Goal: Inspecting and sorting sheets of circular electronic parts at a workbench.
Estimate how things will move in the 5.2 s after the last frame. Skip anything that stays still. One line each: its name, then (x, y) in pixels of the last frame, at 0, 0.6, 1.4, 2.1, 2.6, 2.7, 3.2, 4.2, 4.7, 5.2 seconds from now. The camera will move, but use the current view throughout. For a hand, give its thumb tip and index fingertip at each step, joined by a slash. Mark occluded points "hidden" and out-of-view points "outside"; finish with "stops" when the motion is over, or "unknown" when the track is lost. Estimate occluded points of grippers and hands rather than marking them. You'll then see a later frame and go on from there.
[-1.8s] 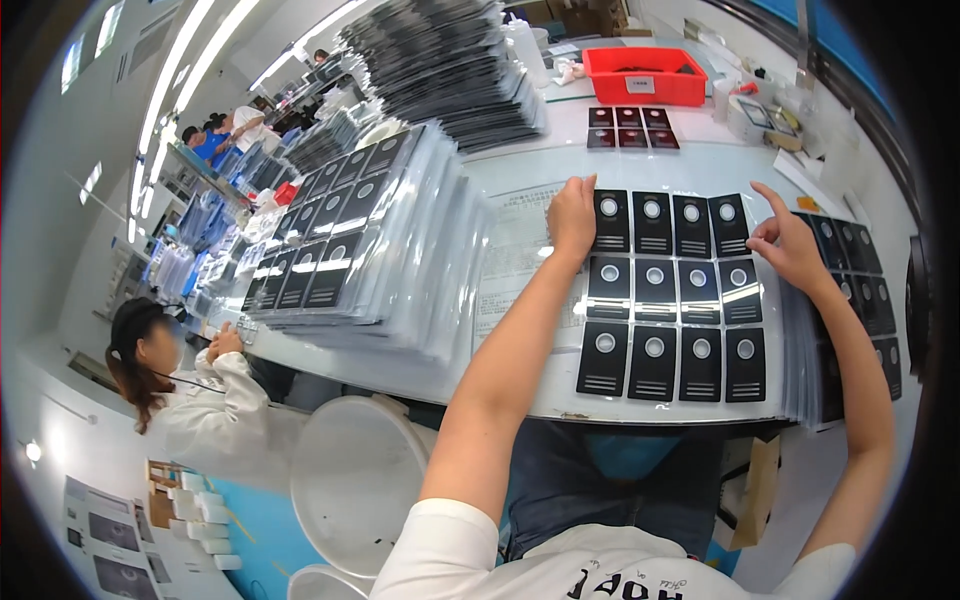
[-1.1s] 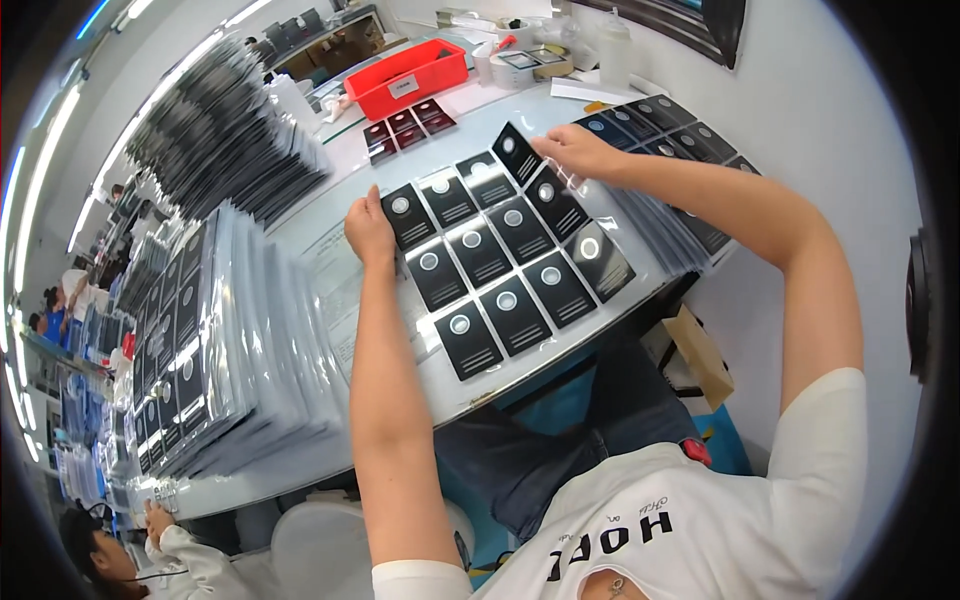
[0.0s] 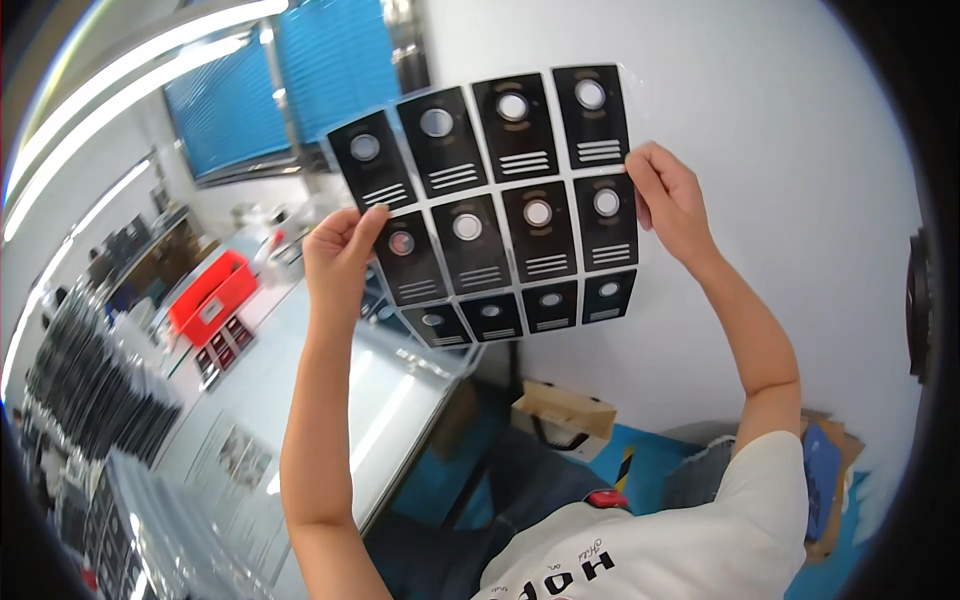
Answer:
clear sheet of twelve black panels with circular windows: (507, 235) (535, 268) (597, 262) (596, 262) (596, 261) (595, 263) (598, 267) (577, 273) (571, 269) (569, 271)
left hand: (379, 210)/(383, 225) (481, 220)/(482, 237) (476, 218)/(480, 236) (476, 220)/(478, 234) (474, 216)/(478, 232) (473, 215)/(477, 233) (478, 220)/(476, 241) (460, 225)/(462, 250) (453, 222)/(457, 246) (450, 223)/(454, 246)
right hand: (632, 160)/(624, 182) (713, 197)/(704, 214) (723, 194)/(714, 219) (719, 197)/(708, 220) (723, 195)/(712, 221) (723, 196)/(711, 221) (723, 202)/(712, 225) (705, 212)/(696, 227) (703, 207)/(693, 228) unknown

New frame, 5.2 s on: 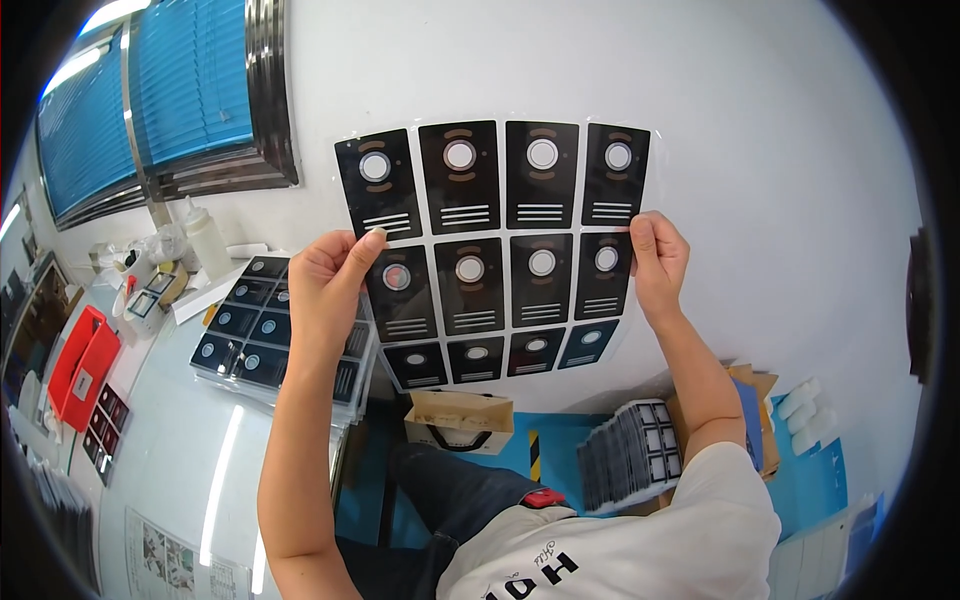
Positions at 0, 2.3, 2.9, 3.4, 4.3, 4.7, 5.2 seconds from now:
clear sheet of twelve black panels with circular windows: (507, 282) (543, 201) (518, 292) (514, 287) (517, 283) (516, 284) (500, 289)
left hand: (378, 232)/(379, 256) (475, 155)/(461, 171) (395, 243)/(388, 274) (387, 239)/(379, 268) (388, 236)/(384, 256) (385, 239)/(383, 255) (374, 241)/(367, 268)

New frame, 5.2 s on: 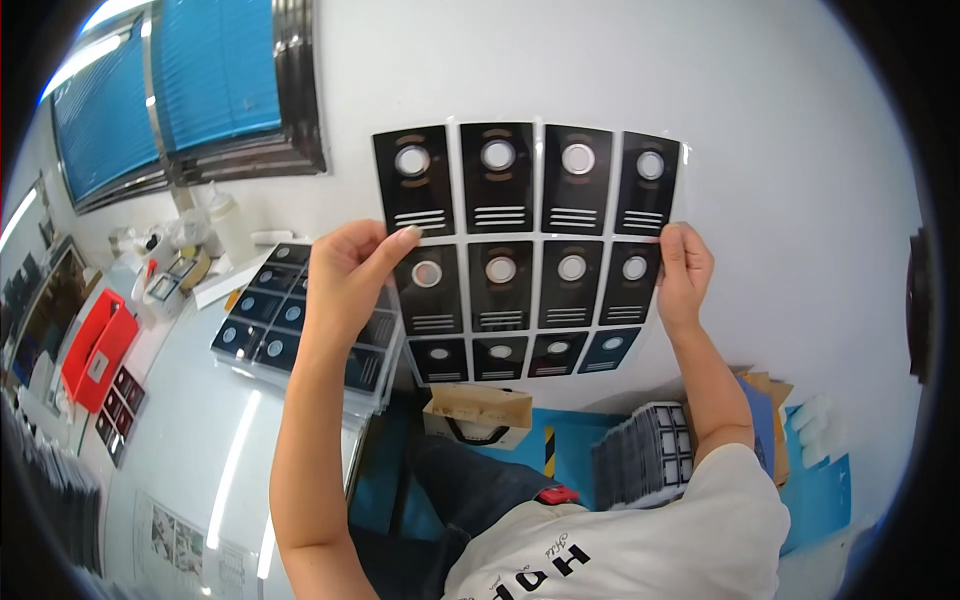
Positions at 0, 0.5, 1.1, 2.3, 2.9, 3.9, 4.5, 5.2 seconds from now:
clear sheet of twelve black panels with circular windows: (535, 285) (526, 281) (527, 283) (507, 282) (485, 278) (471, 282) (504, 238) (477, 171)
left hand: (411, 230)/(401, 257) (402, 228)/(396, 252) (400, 231)/(400, 249) (382, 230)/(377, 253) (359, 233)/(360, 254) (347, 236)/(345, 253) (352, 218)/(368, 228) (355, 222)/(345, 251)

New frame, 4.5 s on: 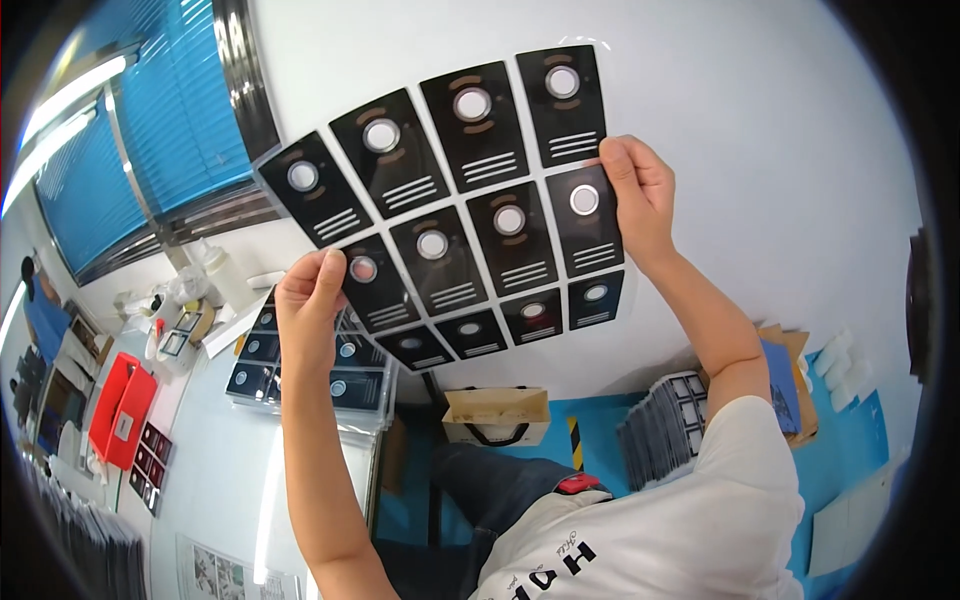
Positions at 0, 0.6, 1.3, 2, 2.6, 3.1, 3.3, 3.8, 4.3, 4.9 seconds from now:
clear sheet of twelve black panels with circular windows: (477, 249) (438, 189) (419, 186) (443, 184) (445, 184) (469, 183) (472, 182) (478, 181) (505, 177) (500, 187)
left hand: (331, 257)/(349, 263) (335, 260)/(332, 289) (315, 259)/(317, 284) (330, 267)/(338, 281) (338, 265)/(339, 282) (354, 265)/(352, 288) (357, 268)/(354, 290) (363, 271)/(370, 279) (378, 266)/(381, 281) (383, 272)/(387, 285)
right hand: (607, 143)/(589, 164) (578, 96)/(559, 123) (566, 88)/(542, 117) (594, 96)/(571, 119) (597, 97)/(574, 119) (619, 100)/(594, 118) (621, 102)/(596, 119) (629, 102)/(602, 117) (645, 107)/(621, 108) (643, 108)/(614, 122)

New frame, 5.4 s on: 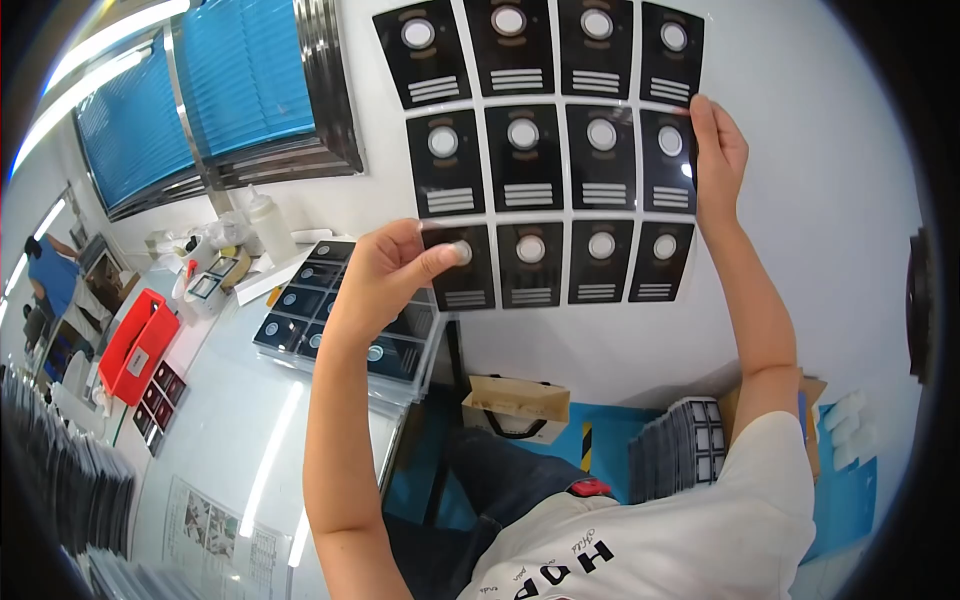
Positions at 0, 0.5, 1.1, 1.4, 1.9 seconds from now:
clear sheet of twelve black panels with circular windows: (564, 156) (577, 94) (557, 91) (530, 91) (544, 89)
left hand: (448, 243)/(437, 259) (439, 227)/(436, 238) (417, 227)/(423, 236) (396, 227)/(400, 241) (400, 224)/(404, 236)
right hand: (703, 101)/(679, 106) (707, 69)/(684, 72) (698, 61)/(672, 64) (679, 45)/(650, 57) (696, 49)/(666, 59)

